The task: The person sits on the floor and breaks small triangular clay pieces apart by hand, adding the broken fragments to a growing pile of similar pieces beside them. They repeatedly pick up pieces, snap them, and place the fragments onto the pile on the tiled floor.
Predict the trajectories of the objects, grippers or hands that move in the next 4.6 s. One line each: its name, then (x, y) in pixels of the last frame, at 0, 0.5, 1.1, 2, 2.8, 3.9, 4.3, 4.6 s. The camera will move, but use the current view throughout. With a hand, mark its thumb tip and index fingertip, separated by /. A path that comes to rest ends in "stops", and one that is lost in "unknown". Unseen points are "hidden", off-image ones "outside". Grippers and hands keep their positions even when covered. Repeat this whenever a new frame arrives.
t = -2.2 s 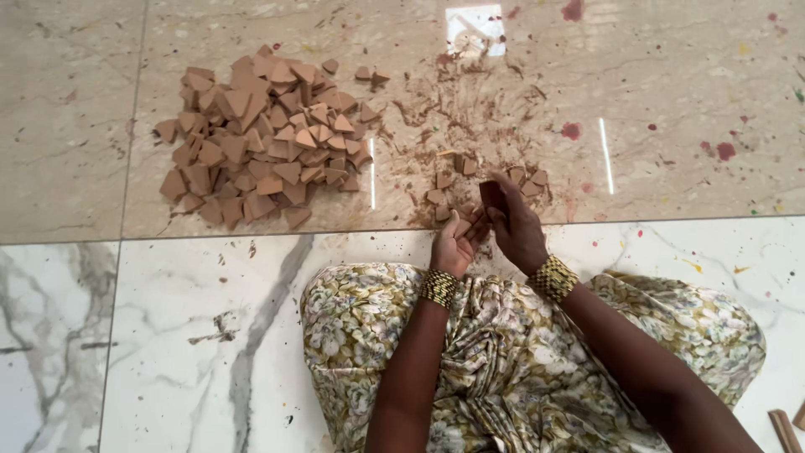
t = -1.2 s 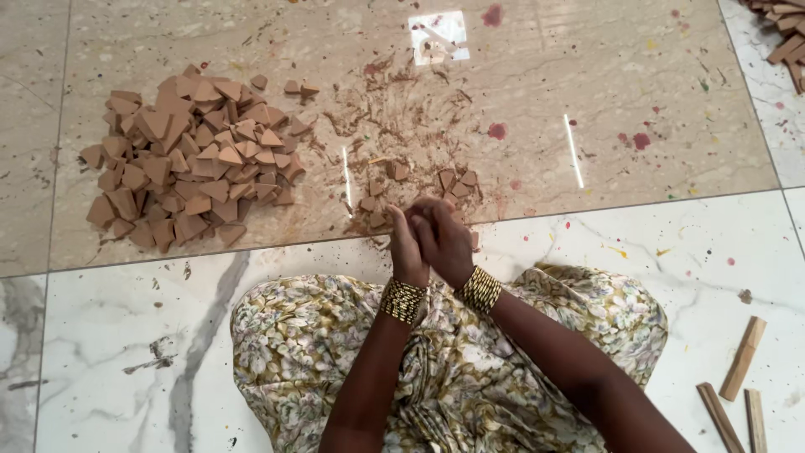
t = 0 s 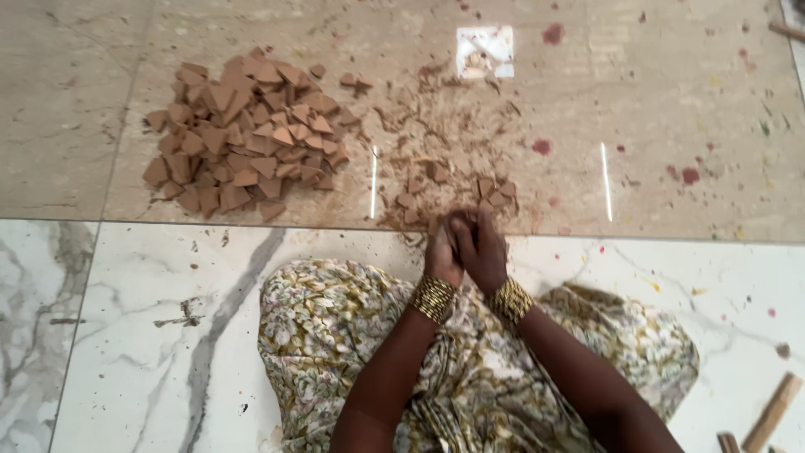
dark brown sandpaper piece: (460, 220) (476, 201) (447, 220) (451, 224) (480, 202) (469, 219) (478, 209) (475, 210)
small triangular clay piece: hidden (454, 236) hidden hidden (459, 229) (440, 210) (453, 222) hidden
left hand: (441, 211)/(468, 215) (433, 213)/(452, 218) (407, 205)/(461, 203) (411, 211)/(452, 200) (453, 216)/(459, 223) (426, 210)/(434, 207) (452, 226)/(460, 217) (416, 209)/(425, 218)
right hand: (459, 218)/(466, 206) (473, 200)/(482, 191) (447, 226)/(455, 210) (442, 232)/(455, 218) (472, 209)/(483, 201) (462, 226)/(464, 212) (475, 209)/(476, 195) (467, 212)/(470, 196)

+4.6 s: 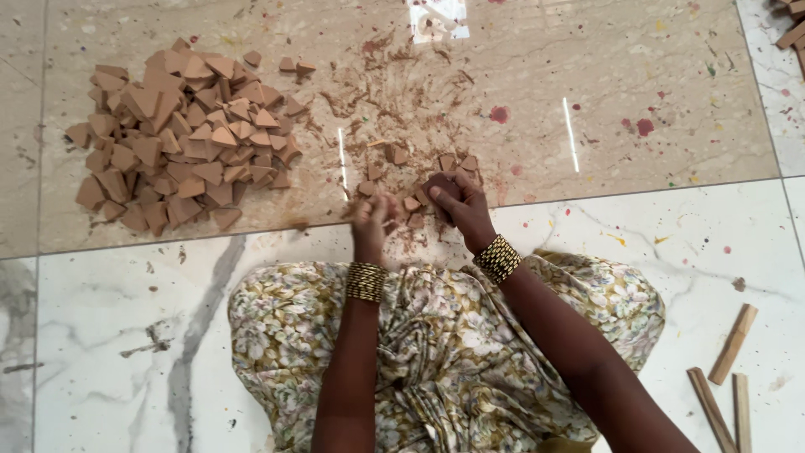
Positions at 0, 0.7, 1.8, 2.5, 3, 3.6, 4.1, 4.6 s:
dark brown sandpaper piece: (440, 189) hidden (395, 193) (418, 207) (404, 212) (398, 219) (419, 205) (441, 185)
small triangular clay piece: hidden hidden (390, 205) hidden hidden hidden hidden (408, 201)
left hand: (381, 195)/(392, 202) (264, 230)/(286, 229) (378, 192)/(399, 182) (389, 207)/(421, 197) (396, 211)/(413, 203) (363, 208)/(402, 192) (381, 197)/(415, 183) (406, 207)/(411, 202)
right hand: (433, 191)/(434, 175) (277, 235)/(272, 220) (397, 203)/(391, 186) (413, 207)/(420, 191) (410, 221)/(406, 205) (395, 236)/(393, 218) (412, 216)/(414, 202) (439, 186)/(437, 181)

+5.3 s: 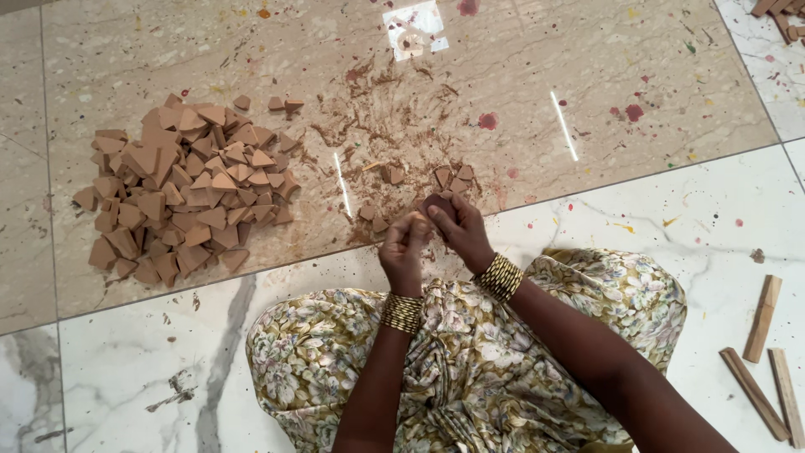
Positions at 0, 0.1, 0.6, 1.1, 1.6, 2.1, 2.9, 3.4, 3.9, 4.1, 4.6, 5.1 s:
dark brown sandpaper piece: (438, 208) (431, 214) (435, 206) (427, 209) (418, 235) (431, 218) (432, 204) (436, 203) (389, 194) (334, 163) (420, 162) (411, 178)
small triangular clay piece: (418, 219) (405, 220) (421, 224) (422, 227) (406, 223) (413, 225) (424, 228) (430, 228) (379, 211) hidden hidden hidden
left hand: (415, 225)/(416, 219) (401, 219)/(402, 215) (412, 228)/(416, 216) (419, 225)/(426, 224) (392, 223)/(401, 218) (416, 225)/(426, 218) (414, 230)/(422, 224) (420, 227)/(430, 225) (378, 215)/(380, 206) (300, 219)/(299, 203) (375, 214)/(382, 205) (384, 217)/(389, 209)
right hand: (431, 212)/(430, 205) (432, 214)/(430, 203) (435, 205)/(432, 200) (428, 215)/(424, 205) (421, 236)/(415, 224) (430, 222)/(430, 208) (433, 211)/(433, 195) (439, 201)/(443, 183) (383, 204)/(388, 182) (333, 171)/(334, 159) (408, 180)/(413, 169) (389, 201)/(401, 182)

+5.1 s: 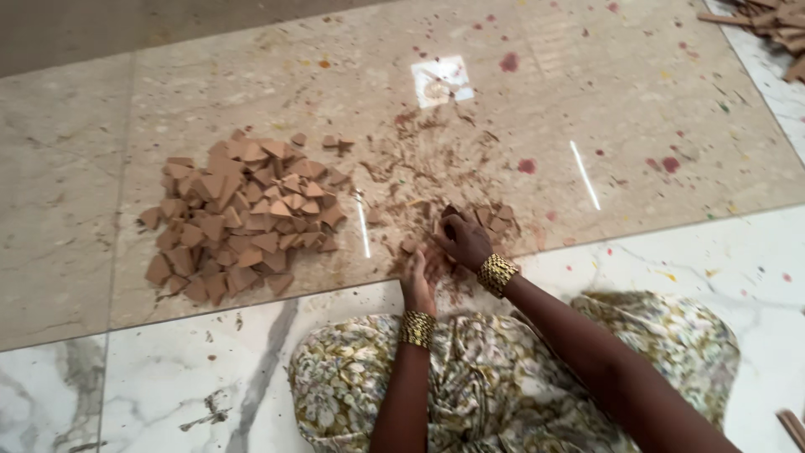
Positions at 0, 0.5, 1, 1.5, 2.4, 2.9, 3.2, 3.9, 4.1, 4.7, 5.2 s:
dark brown sandpaper piece: (449, 215) (472, 250) (466, 258) (472, 247) (472, 246) (464, 251) (474, 245) (468, 242) (462, 263) (469, 246) (474, 243)
left hand: (419, 252)/(423, 244) (436, 253)/(457, 259) (442, 267)/(450, 251) (447, 262)/(454, 252) (442, 259)/(447, 247) (438, 256)/(448, 244) (449, 259)/(448, 250) (445, 267)/(453, 260) (441, 266)/(446, 259) (449, 266)/(451, 258) (453, 260)/(457, 257)
right hand: (427, 236)/(439, 219) (475, 262)/(483, 233) (462, 262)/(469, 252) (472, 252)/(476, 238) (468, 254)/(477, 235) (463, 259)/(466, 240) (475, 245)/(474, 242) (465, 250)/(467, 237) (461, 260)/(460, 248) (465, 248)/(470, 233) (475, 243)/(474, 230)

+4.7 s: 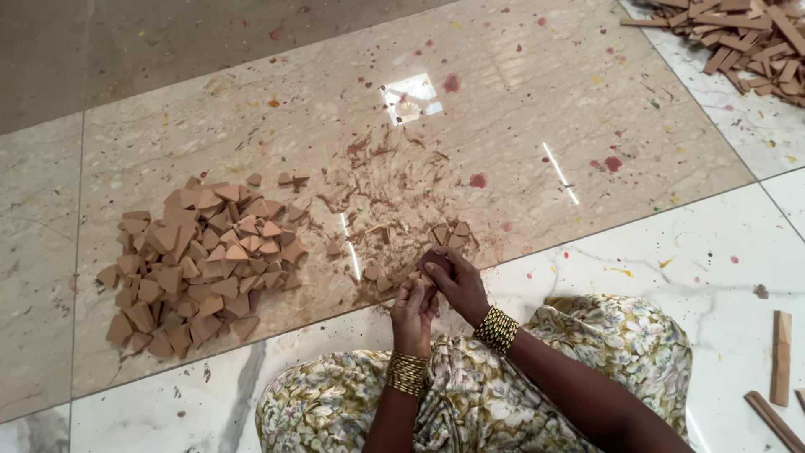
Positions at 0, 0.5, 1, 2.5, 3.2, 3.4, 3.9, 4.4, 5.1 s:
dark brown sandpaper piece: (434, 264) (438, 261) (434, 255) (418, 282) (435, 271) (419, 262) hidden hidden (445, 276)
small triangular clay piece: (421, 281) (422, 273) (425, 277) hidden (415, 283) (403, 278) hidden hidden hidden
small triangular clay piece: (335, 248) (335, 248) (335, 248) (335, 248) (335, 248) (335, 248) hidden hidden (433, 289)
left hand: (417, 286)/(419, 277) (420, 280)/(424, 277) (418, 287)/(423, 277) (407, 291)/(412, 277) (428, 288)/(424, 276) (410, 281)/(404, 268) (335, 282)/(325, 275) (350, 287)/(349, 279) (414, 271)/(434, 264)
right hand: (430, 268)/(434, 252) (439, 261)/(437, 248) (434, 261)/(433, 247) (421, 286)/(415, 270) (430, 277)/(429, 265) (403, 272)/(407, 266) (333, 236)/(330, 228) (323, 248)/(322, 241) (449, 278)/(451, 250)

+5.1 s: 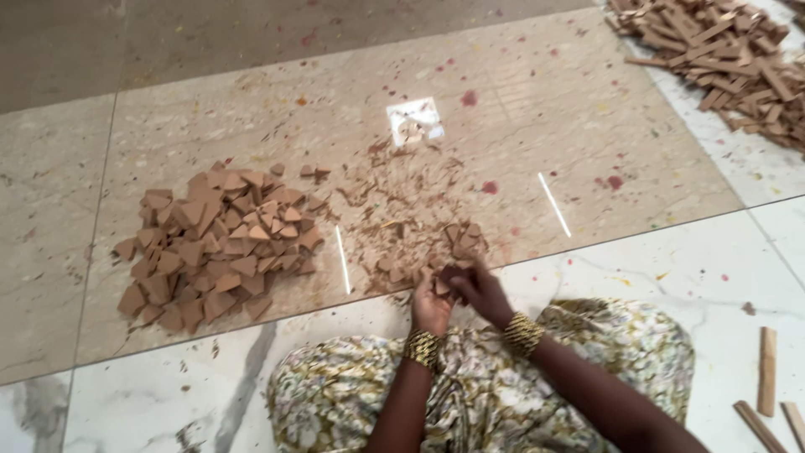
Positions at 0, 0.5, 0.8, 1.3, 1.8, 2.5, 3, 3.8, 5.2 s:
dark brown sandpaper piece: (452, 276) (436, 269) (425, 285) (427, 278) (440, 264) (431, 280) (444, 265) (425, 286) (435, 271)
small triangular clay piece: (440, 287) hidden hidden hidden (433, 288) (425, 291) (420, 293) hidden (422, 284)
left hand: (421, 271)/(440, 266) (402, 278)/(426, 267) (385, 282)/(419, 265) (402, 281)/(419, 264) (407, 278)/(432, 264) (404, 280)/(425, 269) (394, 278)/(417, 266) (395, 282)/(420, 267) (394, 283)/(422, 272)
right hand: (456, 278)/(459, 251) (431, 265)/(430, 257) (422, 284)/(424, 270) (425, 280)/(428, 262) (441, 269)/(441, 254) (430, 284)/(432, 266) (443, 275)/(441, 270) (422, 290)/(421, 273) (432, 280)/(428, 264)

